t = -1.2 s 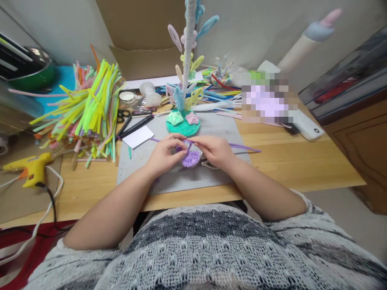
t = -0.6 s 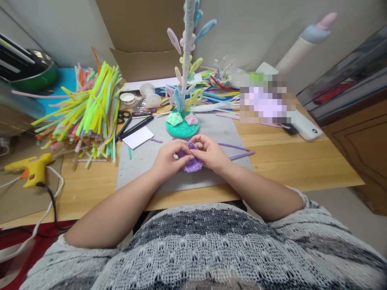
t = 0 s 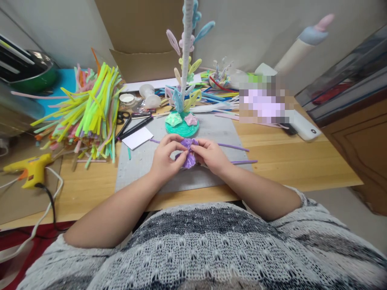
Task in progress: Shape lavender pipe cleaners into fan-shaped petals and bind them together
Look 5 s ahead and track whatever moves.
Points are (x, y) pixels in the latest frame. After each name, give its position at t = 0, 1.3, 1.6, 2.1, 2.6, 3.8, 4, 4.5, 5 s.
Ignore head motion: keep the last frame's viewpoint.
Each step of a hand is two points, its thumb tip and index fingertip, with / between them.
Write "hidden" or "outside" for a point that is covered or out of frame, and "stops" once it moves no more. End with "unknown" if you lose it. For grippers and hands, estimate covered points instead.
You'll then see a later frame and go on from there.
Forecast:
lavender pipe-cleaner petal piece: (189, 154) (188, 154) (188, 148) (181, 145) (185, 152) (185, 153) stops
long lavender pipe cleaner: (230, 163) (236, 164) (239, 165) (230, 145) (215, 140) stops
left hand: (186, 151)/(186, 152) (192, 155)/(185, 153) (187, 147)/(185, 144) (181, 143)/(180, 145) (186, 147)/(186, 152) (187, 147)/(187, 151) (186, 147)/(187, 151) (187, 149)/(186, 151) (190, 151)/(187, 152)
right hand: (188, 145)/(191, 151) (190, 152)/(186, 151) (188, 145)/(189, 146) (196, 138)/(192, 138) (188, 147)/(191, 142) (194, 146)/(194, 142) (192, 152)/(188, 149) (191, 151)/(189, 151) (190, 151)/(191, 152)

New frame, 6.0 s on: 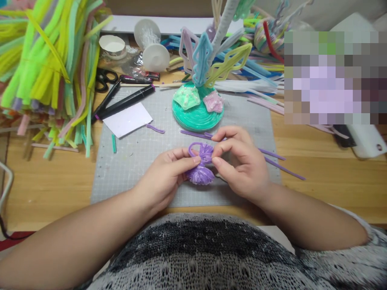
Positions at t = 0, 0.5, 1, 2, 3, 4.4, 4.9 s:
lavender pipe-cleaner petal piece: (201, 164) (200, 164) (201, 161) (218, 186) (219, 190) (220, 184) (201, 163)
left hand: (208, 159)/(202, 157) (209, 160)/(205, 159) (206, 156)/(201, 155) (216, 197)/(215, 190) (210, 198)/(218, 199) (211, 191)/(219, 195) (207, 159)/(197, 162)
right hand: (214, 158)/(214, 161) (212, 161)/(212, 165) (209, 159)/(210, 158) (236, 191)/(225, 189) (250, 204)/(236, 197) (242, 186)/(229, 181) (209, 163)/(211, 162)

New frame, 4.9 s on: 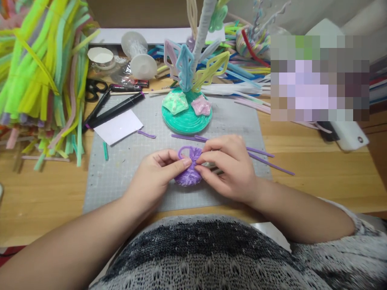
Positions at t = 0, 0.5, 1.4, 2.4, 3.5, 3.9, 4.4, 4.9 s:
left hand: (194, 161)/(186, 165) (200, 167)/(194, 163) (199, 167)/(192, 166) (202, 169)/(198, 162) (200, 166)/(198, 161) (202, 171)/(198, 163) (198, 164)/(193, 157) (201, 169)/(196, 161)
right hand: (197, 165)/(199, 164) (206, 163)/(206, 165) (205, 163)/(205, 165) (203, 164)/(201, 168) (204, 162)/(205, 166) (203, 163)/(204, 168) (201, 160)/(201, 161) (205, 164)/(208, 168)

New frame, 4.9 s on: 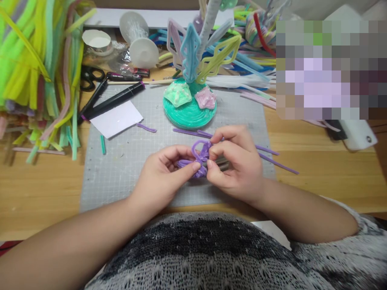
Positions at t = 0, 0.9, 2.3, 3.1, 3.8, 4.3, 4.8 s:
lavender pipe-cleaner petal piece: (198, 160) (199, 162) (210, 181) (201, 172) (195, 171) stops
left hand: (205, 165)/(199, 157) (207, 167)/(202, 159) (196, 192)/(190, 198) (209, 172)/(198, 177) (201, 174)/(196, 173) (205, 179)/(193, 180) (205, 181)/(194, 181)
right hand: (209, 160)/(212, 164) (210, 162)/(214, 167) (222, 191)/(216, 192) (205, 168)/(201, 158) (195, 172)/(199, 169) (193, 172)/(199, 169) (191, 170)/(198, 169)

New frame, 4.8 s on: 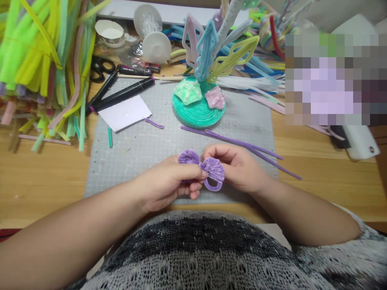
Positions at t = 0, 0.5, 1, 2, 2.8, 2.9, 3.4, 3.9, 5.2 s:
lavender pipe-cleaner petal piece: (203, 168) (203, 166) (204, 167) (203, 165) (203, 165) (203, 165) (202, 162) (203, 162) (199, 159)
left hand: (214, 179)/(203, 179) (216, 177)/(203, 179) (218, 179)/(202, 183) (216, 176)/(199, 183) (213, 174)/(197, 184) (214, 174)/(198, 184) (214, 172)/(198, 180) (212, 171)/(197, 180) (206, 164)/(195, 176)
right hand: (201, 168)/(206, 168) (204, 161)/(206, 163) (206, 162)/(207, 166) (208, 159)/(209, 163) (208, 159)/(211, 161) (208, 161)/(210, 162) (213, 156)/(218, 162) (213, 155)/(218, 161) (207, 161)/(212, 162)

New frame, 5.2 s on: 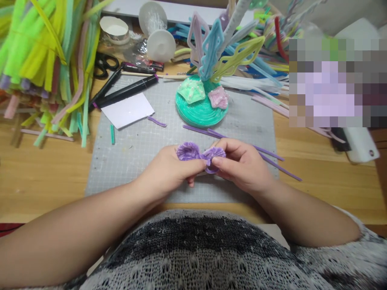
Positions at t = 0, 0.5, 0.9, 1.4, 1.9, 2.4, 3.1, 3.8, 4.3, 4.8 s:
lavender pipe-cleaner petal piece: (202, 157) (208, 155) (206, 155) (201, 155) (203, 159) (204, 161) (194, 156) (192, 157) stops
left hand: (208, 163)/(197, 174) (205, 160)/(209, 159) (208, 162)/(209, 164) (200, 160)/(203, 162) (201, 166)/(204, 171) (199, 167)/(204, 171) (190, 156)/(191, 159) (189, 159)/(191, 162) (189, 161)/(186, 163) (188, 157)/(186, 160)
right hand: (210, 159)/(215, 161) (210, 153)/(214, 157) (212, 150)/(213, 159) (210, 164)/(210, 158) (210, 170)/(209, 174) (213, 166)/(207, 168) (200, 161)/(199, 163) (197, 161)/(196, 164) (194, 161)/(194, 162) (193, 161)/(193, 161)

